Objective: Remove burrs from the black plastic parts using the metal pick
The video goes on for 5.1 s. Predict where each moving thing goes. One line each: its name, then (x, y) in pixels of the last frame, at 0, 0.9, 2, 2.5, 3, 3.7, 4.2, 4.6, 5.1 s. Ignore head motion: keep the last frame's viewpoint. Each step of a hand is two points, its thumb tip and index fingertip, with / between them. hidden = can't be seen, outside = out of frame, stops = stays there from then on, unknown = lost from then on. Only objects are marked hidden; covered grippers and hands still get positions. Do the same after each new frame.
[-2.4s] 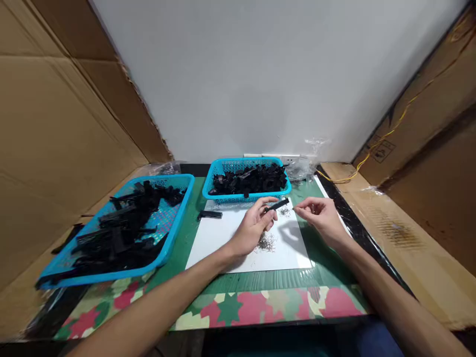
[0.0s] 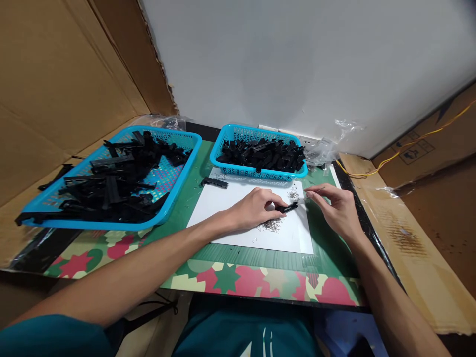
black plastic part: (288, 207) (289, 206) (303, 181) (290, 137) (294, 139) stops
black plastic part: hidden hidden hidden hidden hidden hidden (211, 115) (289, 186) (286, 197)
left hand: (284, 216)/(290, 209) (285, 214)/(289, 210) (278, 186)/(278, 168) (269, 191)/(277, 194) (195, 128)/(202, 132) (183, 148)/(180, 151) (204, 98)/(211, 109) (292, 189)/(291, 188) (293, 199)/(293, 203)
right hand: (309, 192)/(305, 197) (300, 195)/(303, 201) (310, 184)/(305, 182) (292, 132)/(296, 143) (317, 159)/(309, 165) (297, 202)/(296, 203) (299, 202)/(298, 205) (307, 192)/(305, 197) (294, 196)/(293, 199)

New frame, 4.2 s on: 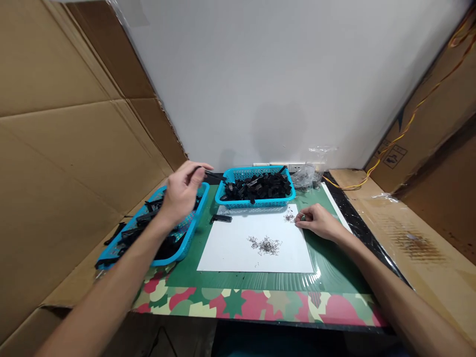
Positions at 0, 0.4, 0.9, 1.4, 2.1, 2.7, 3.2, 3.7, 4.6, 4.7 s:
black plastic part: (210, 176) (279, 212) (277, 221) (276, 220) (277, 222) (279, 221) (284, 228) stops
left hand: (204, 169)/(211, 171) (280, 214)/(281, 212) (281, 222)/(284, 225) (279, 222)/(282, 225) (278, 225)/(281, 226) (279, 229)/(280, 222) (284, 237)/(286, 230) (283, 235)/(286, 229) stops
right hand: (297, 224)/(298, 226) (294, 213)/(297, 218) (282, 219)/(285, 222) (280, 220)/(282, 224) (287, 225)/(282, 225) (293, 219)/(295, 223) (293, 223)/(294, 228) (295, 224)/(295, 228) (290, 210)/(297, 215) (290, 211)/(297, 216)

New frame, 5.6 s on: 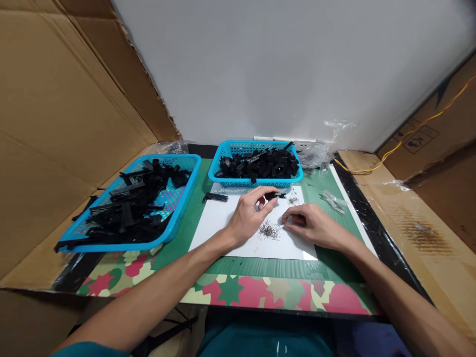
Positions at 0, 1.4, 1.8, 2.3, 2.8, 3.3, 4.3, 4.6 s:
black plastic part: (274, 195) (291, 197) (289, 196) (286, 192) (291, 197) (290, 201) (288, 214) (288, 216)
thin metal pick: hidden hidden (287, 210) (293, 208) (288, 212) (285, 212) (296, 198) (300, 191)
left hand: (278, 199)/(280, 193) (286, 210)/(290, 212) (285, 205)/(282, 213) (284, 204)/(286, 199) (288, 211)/(290, 194) (286, 209)/(293, 204) (286, 219)/(286, 213) (288, 222)/(286, 219)
right hand: (285, 225)/(284, 227) (290, 206)/(290, 209) (294, 211)/(287, 210) (298, 210)/(294, 216) (293, 215)/(287, 219) (292, 214)/(285, 218) (299, 200)/(286, 197) (295, 195)/(293, 205)

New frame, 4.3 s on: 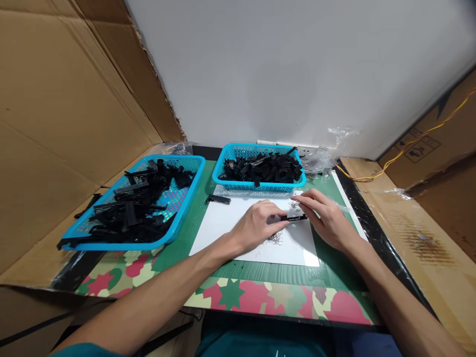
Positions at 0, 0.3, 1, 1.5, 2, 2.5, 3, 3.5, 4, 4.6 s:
black plastic part: (290, 218) (291, 220) (288, 221) (295, 215) (271, 177) hidden hidden hidden hidden hidden
black plastic part: hidden hidden hidden hidden hidden hidden hidden hidden (122, 177) (268, 192)
thin metal pick: (299, 202) (304, 196) (298, 201) (323, 188) (324, 181) hidden hidden hidden hidden hidden
left hand: (289, 223)/(289, 217) (290, 226)/(289, 223) (291, 227)/(288, 228) (290, 222)/(290, 215) (281, 178)/(283, 171) (247, 156)/(253, 156) (164, 198)/(158, 201) (158, 206)/(156, 205) (141, 176)/(134, 177) (276, 193)/(266, 188)
right hand: (302, 205)/(289, 201) (298, 199)/(297, 209) (291, 207)/(291, 216) (317, 188)/(313, 193) (323, 185)/(315, 192) (317, 195)/(306, 197) (299, 210)/(302, 214) (304, 213)/(304, 216) (305, 212)/(307, 216) (308, 203)/(307, 207)

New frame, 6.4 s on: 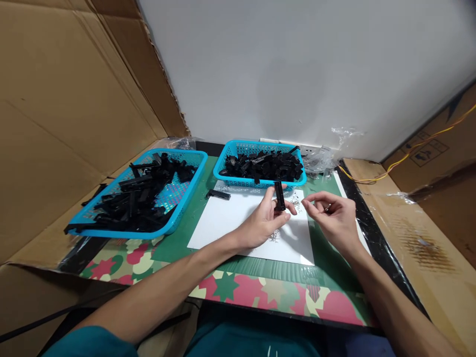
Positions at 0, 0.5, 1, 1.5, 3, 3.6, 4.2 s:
black plastic part: (279, 195) (286, 205) (295, 219) (295, 222) (294, 219) (286, 193) (283, 193)
thin metal pick: (303, 201) (311, 197) (304, 212) (304, 214) (304, 208) hidden hidden
left hand: (298, 214)/(292, 189) (289, 217)/(296, 197) (292, 228)/(292, 228) (295, 234)/(293, 231) (286, 225)/(289, 228) (282, 195)/(284, 193) (282, 203)/(287, 203)
right hand: (304, 202)/(304, 205) (309, 196)/(310, 201) (302, 213)/(307, 219) (305, 216)/(306, 221) (300, 203)/(309, 208) (296, 212)/(293, 218) (286, 222)/(285, 227)

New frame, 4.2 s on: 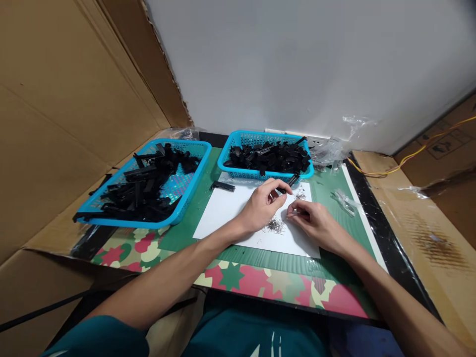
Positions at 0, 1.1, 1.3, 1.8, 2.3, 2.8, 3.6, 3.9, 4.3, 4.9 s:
black plastic part: (289, 184) (297, 192) (298, 190) (302, 187) (304, 193) (294, 201) (294, 208) (291, 209) (287, 210) (280, 162)
thin metal pick: hidden (309, 227) (308, 225) (315, 229) (319, 217) (316, 217) (310, 189) (305, 192) (302, 195) (349, 169)
left hand: (287, 195)/(292, 195) (296, 195)/(291, 205) (294, 193)/(294, 204) (300, 202)/(300, 179) (300, 200)/(306, 195) (299, 207)/(299, 196) (293, 214)/(294, 210) (294, 215)/(293, 211) (293, 215)/(292, 214) (279, 168)/(277, 164)
right hand: (290, 214)/(289, 219) (298, 205)/(295, 204) (301, 201)/(297, 203) (303, 204)/(298, 206) (299, 204)/(296, 206) (306, 204)/(298, 208) (301, 196)/(301, 194) (296, 199)/(297, 201) (294, 201)/(294, 209) (346, 175)/(335, 175)

